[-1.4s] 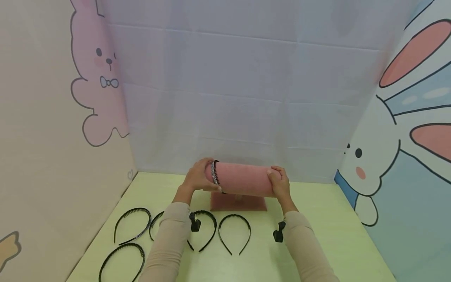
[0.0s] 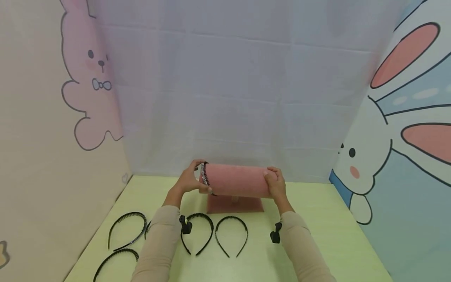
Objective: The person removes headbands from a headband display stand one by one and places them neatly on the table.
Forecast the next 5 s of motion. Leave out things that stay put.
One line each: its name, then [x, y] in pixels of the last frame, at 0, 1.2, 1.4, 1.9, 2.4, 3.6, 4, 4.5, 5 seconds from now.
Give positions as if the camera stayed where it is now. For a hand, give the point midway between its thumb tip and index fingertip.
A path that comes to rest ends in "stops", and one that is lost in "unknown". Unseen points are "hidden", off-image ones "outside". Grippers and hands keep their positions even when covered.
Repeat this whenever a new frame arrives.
black toothed headband with silver trim: [205, 177] [198, 178] [198, 178] [194, 181] [192, 190] [186, 216] [184, 227] [175, 238] [168, 251]
left hand: [207, 174] [201, 176] [201, 176] [196, 180] [190, 187] [189, 210] [186, 218] [179, 228] [172, 239]

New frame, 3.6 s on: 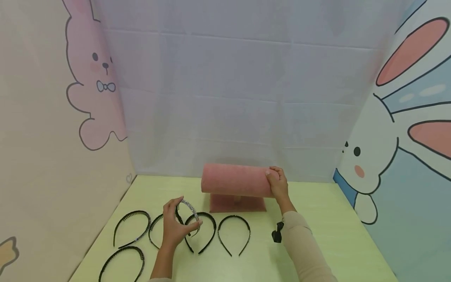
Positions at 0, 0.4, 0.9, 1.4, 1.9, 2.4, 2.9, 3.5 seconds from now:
black toothed headband with silver trim: [188, 215] [186, 226] [177, 237] [171, 250] [167, 259] [168, 266] [167, 266] [168, 260]
left hand: [191, 210] [188, 217] [182, 227] [174, 238] [172, 246] [173, 254] [172, 254] [172, 248]

